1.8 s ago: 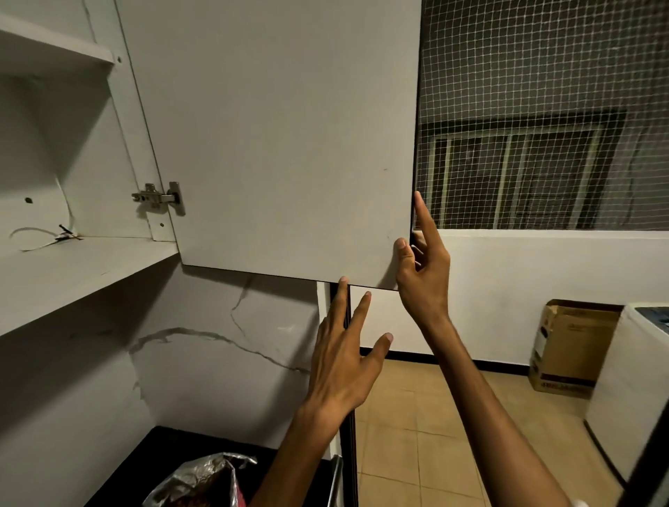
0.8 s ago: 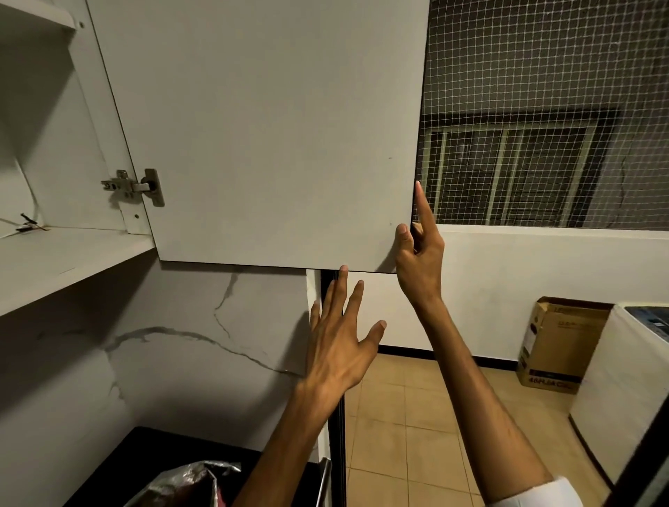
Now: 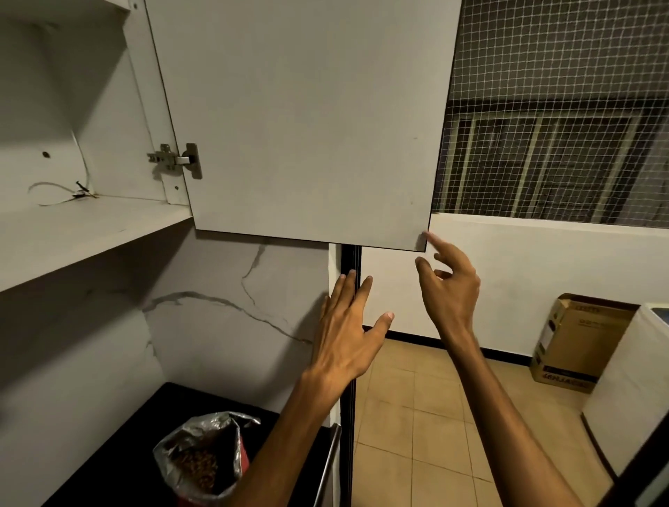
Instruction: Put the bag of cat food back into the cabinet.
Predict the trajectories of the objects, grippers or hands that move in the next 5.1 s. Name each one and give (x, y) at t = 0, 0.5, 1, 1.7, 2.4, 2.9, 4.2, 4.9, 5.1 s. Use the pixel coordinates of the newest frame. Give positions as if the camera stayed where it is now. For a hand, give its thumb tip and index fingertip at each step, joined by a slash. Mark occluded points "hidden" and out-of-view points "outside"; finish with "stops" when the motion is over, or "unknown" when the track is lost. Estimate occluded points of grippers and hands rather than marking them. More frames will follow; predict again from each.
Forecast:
left hand: (389, 310)/(366, 270) (350, 353)/(326, 315) (284, 420)/(258, 380) (208, 480)/(182, 459) outside (176, 505)/outside (182, 500)/(208, 499) (164, 490)/(193, 486) (157, 477)/(189, 472)
right hand: (422, 258)/(431, 231) (347, 332)/(346, 311) (292, 403)/(290, 380) (253, 454)/(251, 434) (256, 444)/(249, 440) (242, 436)/(237, 446) (242, 441)/(230, 457) (238, 422)/(223, 438) (237, 419)/(218, 429)

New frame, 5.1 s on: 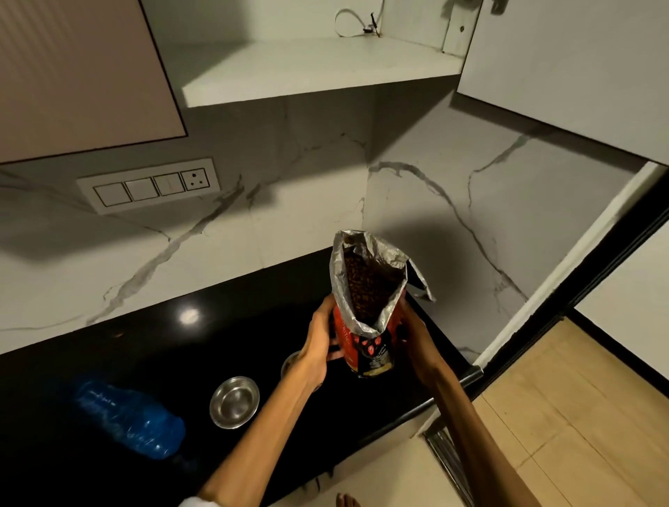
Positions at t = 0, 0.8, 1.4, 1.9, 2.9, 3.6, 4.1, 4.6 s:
red and black cat food bag: (368, 304) (365, 250) (370, 185) (370, 133) outside outside outside outside
left hand: (334, 292)/(353, 305) (318, 229)/(348, 241) (302, 145)/(337, 165) (296, 58)/(337, 112) outside outside outside outside
right hand: (404, 295)/(386, 292) (399, 237)/(378, 228) (416, 158)/(382, 156) (429, 77)/(385, 101) outside outside outside outside

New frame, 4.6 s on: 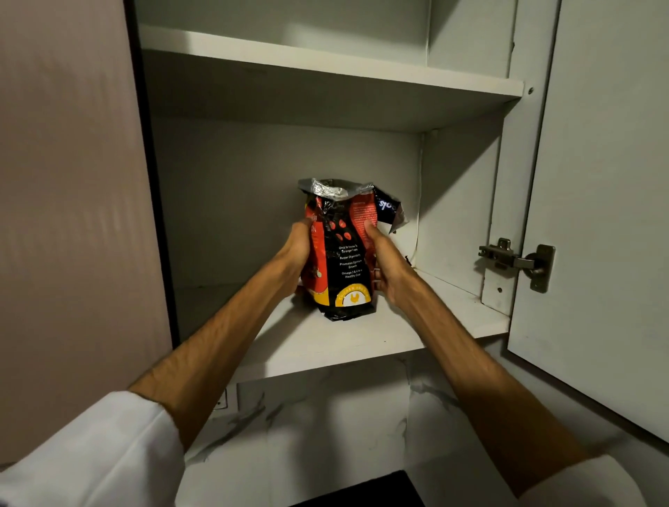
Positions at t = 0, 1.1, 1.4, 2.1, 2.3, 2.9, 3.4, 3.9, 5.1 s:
taupe cabinet door with white inner face: (606, 209) (606, 209) (606, 209) (606, 209) (606, 209) (606, 209) (606, 209) (606, 209) outside
left hand: (309, 221)/(335, 246) (329, 232)/(341, 260) (349, 250)/(365, 278) (535, 307)/(536, 345) (659, 334)/(647, 387) unknown
right hand: (367, 223)/(351, 242) (393, 241)/(377, 264) (414, 253)/(396, 279) outside/(605, 339) outside unknown

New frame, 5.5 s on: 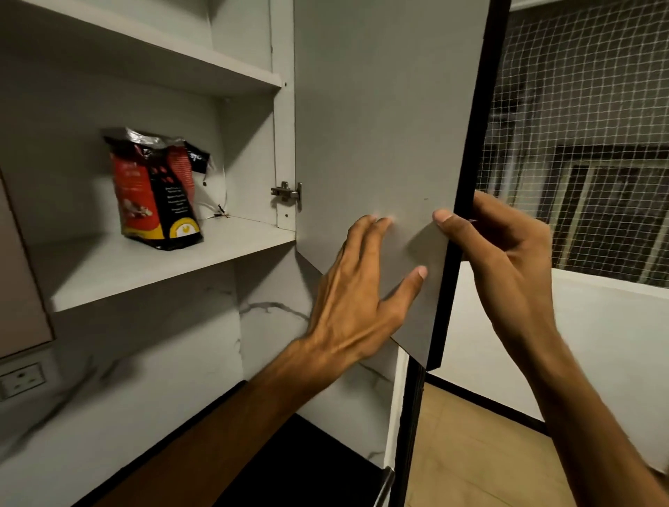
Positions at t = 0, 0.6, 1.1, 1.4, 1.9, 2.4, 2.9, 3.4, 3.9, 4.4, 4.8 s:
taupe cabinet door with white inner face: (387, 167) (323, 176) (234, 175) (203, 165) (161, 140) (158, 136) (156, 129) (193, 146) stops
left hand: (422, 267)/(387, 212) (306, 259)/(304, 217) (208, 263)/(234, 235) (168, 280)/(207, 274) (77, 307)/(128, 295) (83, 355)/(92, 333) (92, 353)/(104, 314) (91, 350)/(95, 323) (68, 354)/(77, 337) outside outside
right hand: (447, 213)/(442, 188) (319, 218)/(343, 164) (208, 234)/(251, 162) (152, 249)/(199, 163) (79, 249)/(126, 171) (50, 244)/(89, 178) (46, 241)/(84, 177) (44, 241)/(86, 178) (67, 269)/(82, 202) (46, 295)/(61, 242) (28, 305)/(45, 251)

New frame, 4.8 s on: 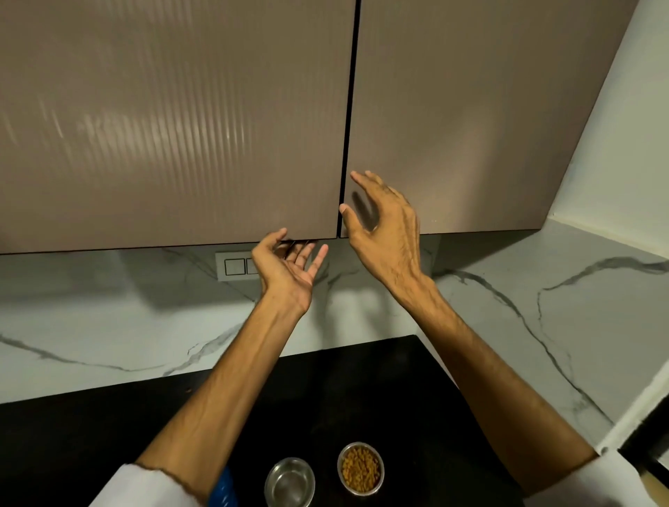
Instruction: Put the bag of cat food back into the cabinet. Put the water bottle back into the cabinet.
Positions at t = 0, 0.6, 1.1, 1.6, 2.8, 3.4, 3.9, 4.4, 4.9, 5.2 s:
taupe cabinet door with white inner face: (176, 123) (163, 123) (157, 105) (167, 76) outside hidden hidden hidden hidden outside
left hand: (293, 234)/(296, 230) (301, 246)/(302, 245) (302, 256)/(303, 254) (289, 268)/(302, 272) (25, 486)/(32, 409) outside unknown
right hand: (344, 207)/(358, 173) (339, 205)/(366, 166) (339, 181)/(378, 119) (349, 174)/(393, 101) unknown

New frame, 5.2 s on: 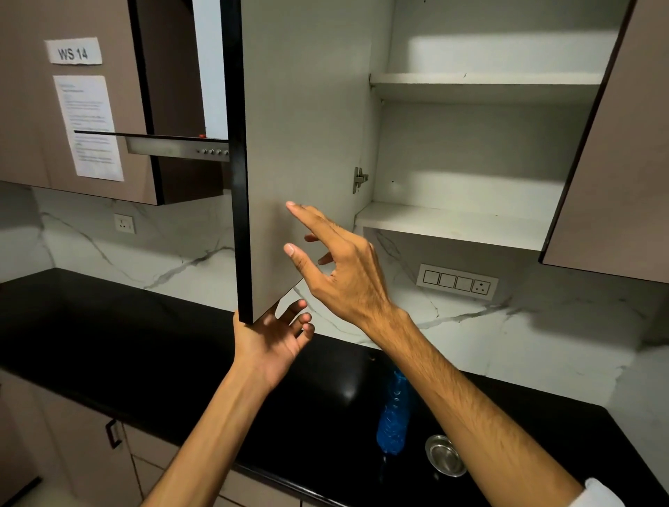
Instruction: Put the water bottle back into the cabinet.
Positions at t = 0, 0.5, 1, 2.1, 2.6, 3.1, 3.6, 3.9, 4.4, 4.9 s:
taupe cabinet door with white inner face: (303, 146) (346, 214) stops
blue plastic water bottle: (394, 413) (394, 413) (394, 413) (394, 413) (393, 407) (394, 406) (404, 375) (414, 337) (433, 261) (446, 208)
left hand: (261, 288)/(292, 293) (310, 308)/(331, 303) (354, 348)/(366, 347) (401, 424)/(386, 399) (406, 422)/(392, 398) (411, 417)/(395, 396) (419, 387)/(396, 365) (431, 347)/(411, 330) (454, 271)/(432, 259) (459, 217)/(442, 205)
right hand: (293, 243)/(299, 198) (346, 278)/(352, 242) (404, 323)/(411, 298) (392, 396)/(410, 369) (391, 401)/(398, 384) (391, 404)/(398, 384) (405, 371)/(408, 355) (415, 334)/(418, 321) (434, 258)/(438, 245) (448, 198)/(450, 190)

